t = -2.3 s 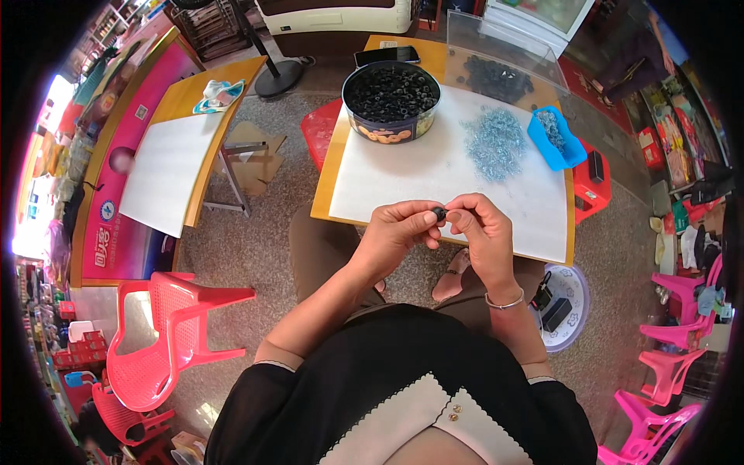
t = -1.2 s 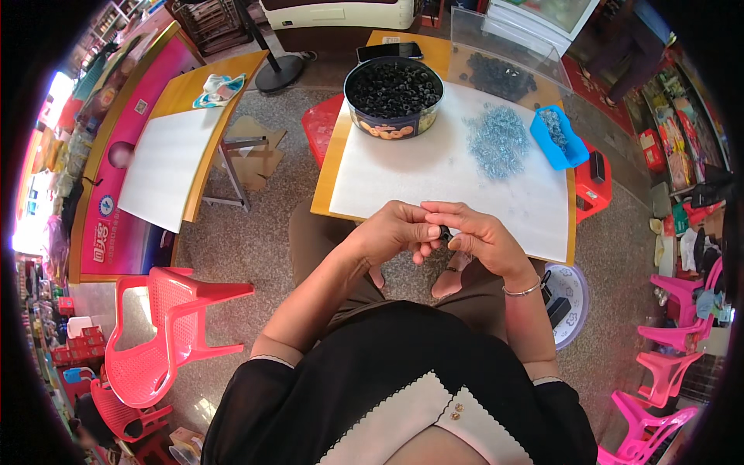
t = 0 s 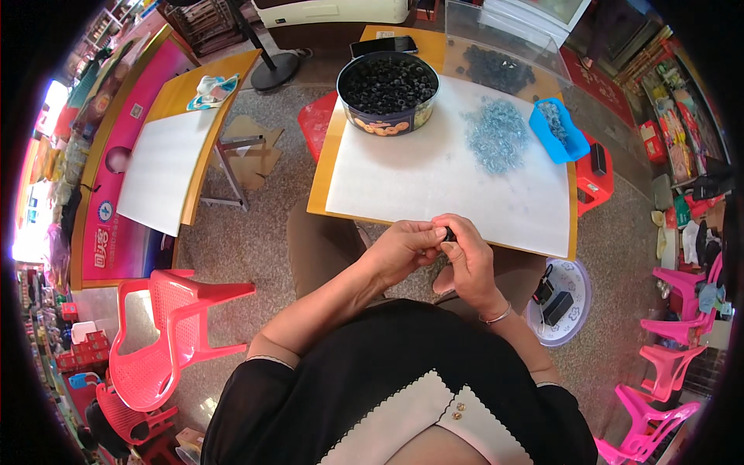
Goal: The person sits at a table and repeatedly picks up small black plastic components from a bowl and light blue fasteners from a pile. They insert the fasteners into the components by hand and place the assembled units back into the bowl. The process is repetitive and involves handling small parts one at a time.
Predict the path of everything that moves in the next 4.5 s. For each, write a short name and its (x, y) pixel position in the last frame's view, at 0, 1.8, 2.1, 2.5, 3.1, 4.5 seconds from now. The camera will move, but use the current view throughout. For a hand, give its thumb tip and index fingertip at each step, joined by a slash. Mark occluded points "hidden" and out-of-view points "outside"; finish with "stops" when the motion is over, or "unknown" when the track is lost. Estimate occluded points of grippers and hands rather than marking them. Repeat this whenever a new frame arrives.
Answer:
small black plastic component: hidden hidden hidden hidden (405, 97) (434, 244)
left hand: (444, 228)/(448, 238) (418, 205)/(427, 208) (415, 202)/(424, 204) (397, 102)/(396, 99) (393, 92)/(404, 90) (427, 242)/(437, 238)
right hand: (447, 241)/(443, 221) (501, 163)/(500, 160) (489, 172)/(490, 168) (460, 202)/(460, 196) (465, 203)/(464, 197) (438, 253)/(437, 234)

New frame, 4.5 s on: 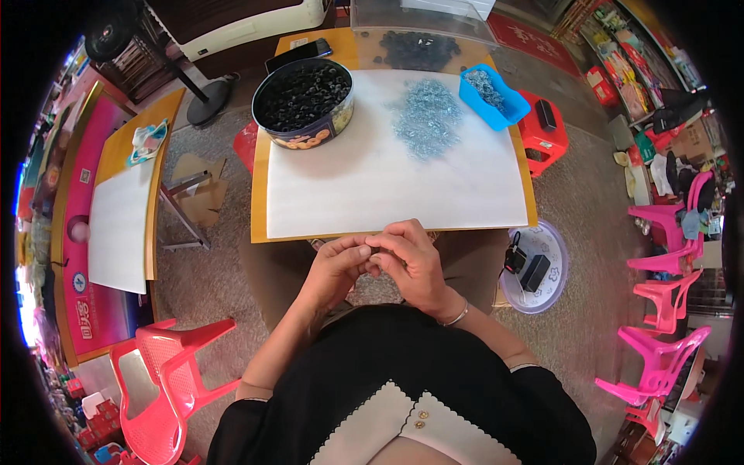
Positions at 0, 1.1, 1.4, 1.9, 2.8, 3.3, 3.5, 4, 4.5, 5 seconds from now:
small black plastic component: (374, 249) (376, 232) (378, 234) (352, 219) (313, 195) (354, 217) (358, 221) (364, 227) (371, 241) (374, 245)
small black plastic insert: hidden hidden hidden hidden (330, 165) (363, 217) (364, 222) (371, 229) hidden hidden
left hand: (367, 249)/(378, 242) (369, 232)/(379, 223) (368, 235)/(381, 225) (342, 219)/(354, 214) (305, 199)/(316, 189) (345, 218)/(355, 211) (352, 221)/(360, 215) (357, 224)/(366, 221) (365, 240)/(370, 239) (371, 240)/(376, 240)
right hand: (381, 258)/(373, 240) (391, 234)/(382, 226) (385, 240)/(377, 226) (342, 100)/(341, 98) (334, 156)/(329, 155) (366, 216)/(365, 213) (370, 224)/(367, 219) (378, 233)/(373, 225) (381, 249)/(361, 227) (380, 249)/(361, 235)

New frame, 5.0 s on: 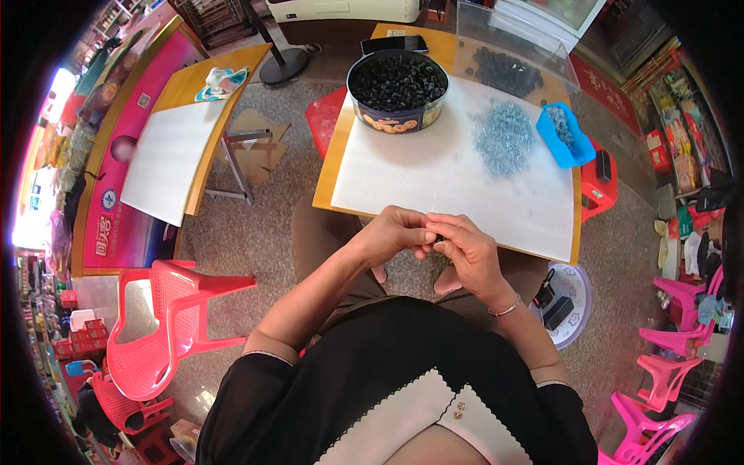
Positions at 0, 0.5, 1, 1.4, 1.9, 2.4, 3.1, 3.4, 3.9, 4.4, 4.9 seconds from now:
small black plastic component: hidden hidden hidden hidden hidden hidden hidden (430, 165) (456, 216) (458, 224) (443, 223)
left hand: (436, 234)/(439, 235) (434, 226)/(444, 233) (444, 238)/(452, 248) (439, 229)/(450, 240) (427, 215)/(441, 218) (412, 141)/(412, 145) (398, 74)/(404, 73) (420, 158)/(438, 159) (442, 209)/(459, 213) (448, 217)/(464, 219) (437, 221)/(446, 219)
right hand: (443, 244)/(431, 225) (443, 244)/(437, 218) (443, 256)/(438, 230) (444, 252)/(441, 229) (518, 64)/(515, 56) (494, 78)/(492, 72) (473, 209)/(468, 204) (459, 194)/(461, 174) (456, 225)/(458, 205) (454, 237)/(457, 213) (534, 217)/(538, 209)

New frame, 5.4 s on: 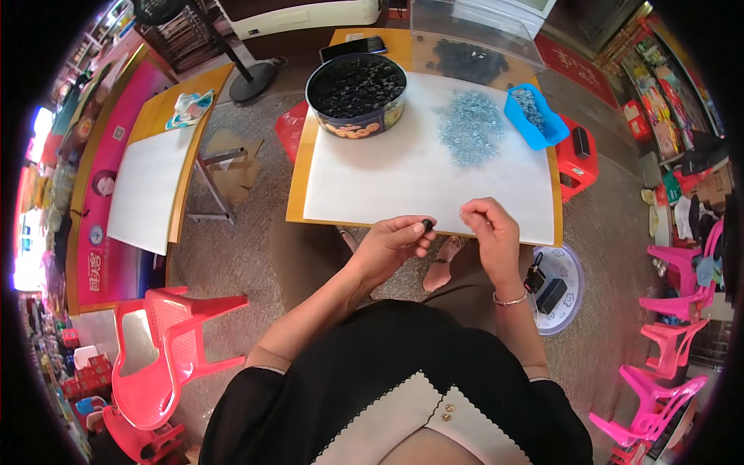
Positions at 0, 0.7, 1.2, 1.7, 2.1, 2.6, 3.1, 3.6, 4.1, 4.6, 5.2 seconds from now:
small black plastic component: (428, 224) (424, 225) (426, 234) (405, 216) (391, 210) (387, 190) (408, 209) (407, 211) (409, 227) (414, 239) (416, 240)
small black plastic insert: hidden hidden hidden hidden hidden (399, 187) (417, 210) (413, 215) hidden hidden hidden
left hand: (421, 225)/(433, 223) (419, 226)/(427, 218) (422, 235)/(430, 231) (398, 216)/(408, 213) (384, 210)/(394, 207) (379, 190)/(389, 186) (403, 209)/(410, 206) (405, 215)/(409, 209) (407, 226)/(413, 224) (410, 234)/(415, 236) (412, 234)/(422, 237)
right hand: (471, 215)/(466, 211) (434, 231)/(437, 225) (429, 237)/(428, 220) (391, 93)/(388, 90) (369, 92)/(367, 89) (406, 192)/(399, 180) (424, 217)/(426, 207) (424, 221)/(422, 211) (417, 236)/(415, 220) (416, 249)/(410, 228) (418, 249)/(409, 227)

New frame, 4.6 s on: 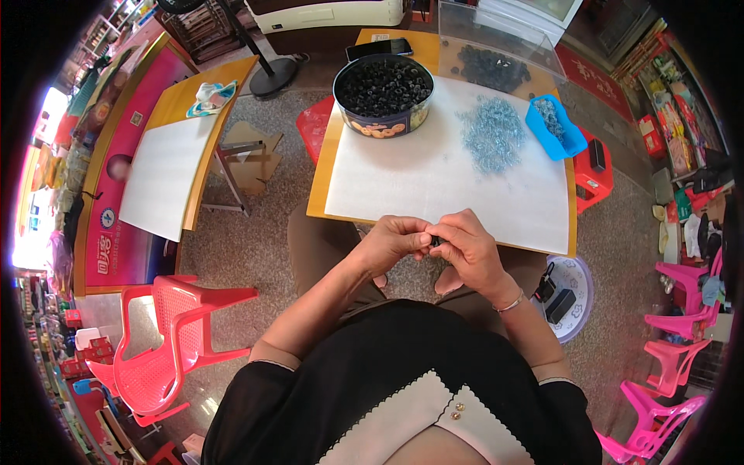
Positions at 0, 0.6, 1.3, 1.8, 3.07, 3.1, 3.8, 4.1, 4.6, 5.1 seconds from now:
small black plastic component: hidden hidden hidden hidden hidden hidden hidden (413, 123) (434, 212) (443, 228)
left hand: (431, 236)/(435, 238) (433, 235)/(442, 240) (432, 241)/(439, 249) (433, 243)/(441, 251) (412, 172)/(419, 174) (411, 161)/(417, 164) (396, 97)/(397, 90) (401, 116)/(414, 115) (424, 200)/(442, 205) (430, 224)/(447, 228)
right hand: (436, 251)/(432, 229) (438, 250)/(431, 229) (436, 258)/(431, 235) (438, 262)/(434, 236) (460, 135)/(457, 129) (455, 155)/(452, 150) (451, 220)/(447, 216) (456, 215)/(452, 208) (443, 226)/(445, 205) (446, 238)/(446, 221)

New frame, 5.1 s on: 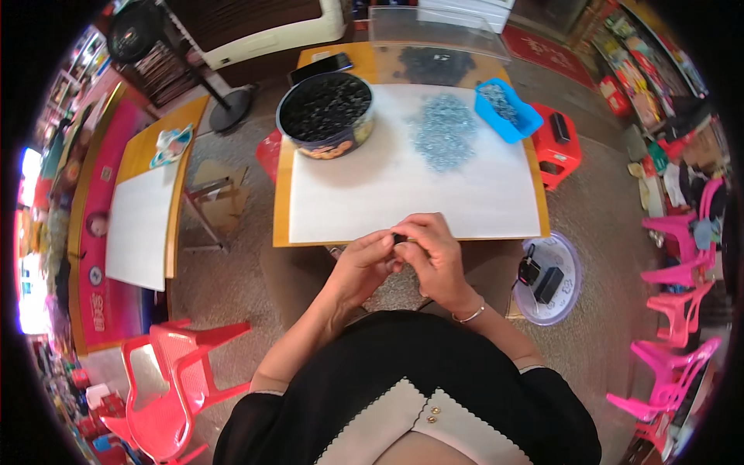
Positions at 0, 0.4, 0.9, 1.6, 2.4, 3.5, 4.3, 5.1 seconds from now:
small black plastic component: (400, 238) (393, 240) (398, 235) (402, 238) (401, 246) (356, 218) (382, 228) (384, 238)
small black plastic insert: hidden hidden hidden hidden hidden (338, 106) (391, 223) (390, 240)
left hand: (386, 236)/(405, 236) (386, 238)/(393, 235) (391, 234)/(400, 229) (396, 239)/(404, 232) (395, 248)/(406, 240) (348, 220)/(359, 214) (372, 232)/(383, 221) (382, 241)/(386, 231)
right hand: (404, 248)/(400, 231) (495, 184)/(494, 173) (470, 193)/(468, 189) (413, 242)/(416, 237) (404, 248)/(403, 228) (341, 105)/(335, 103) (396, 227)/(389, 216) (398, 244)/(391, 233)

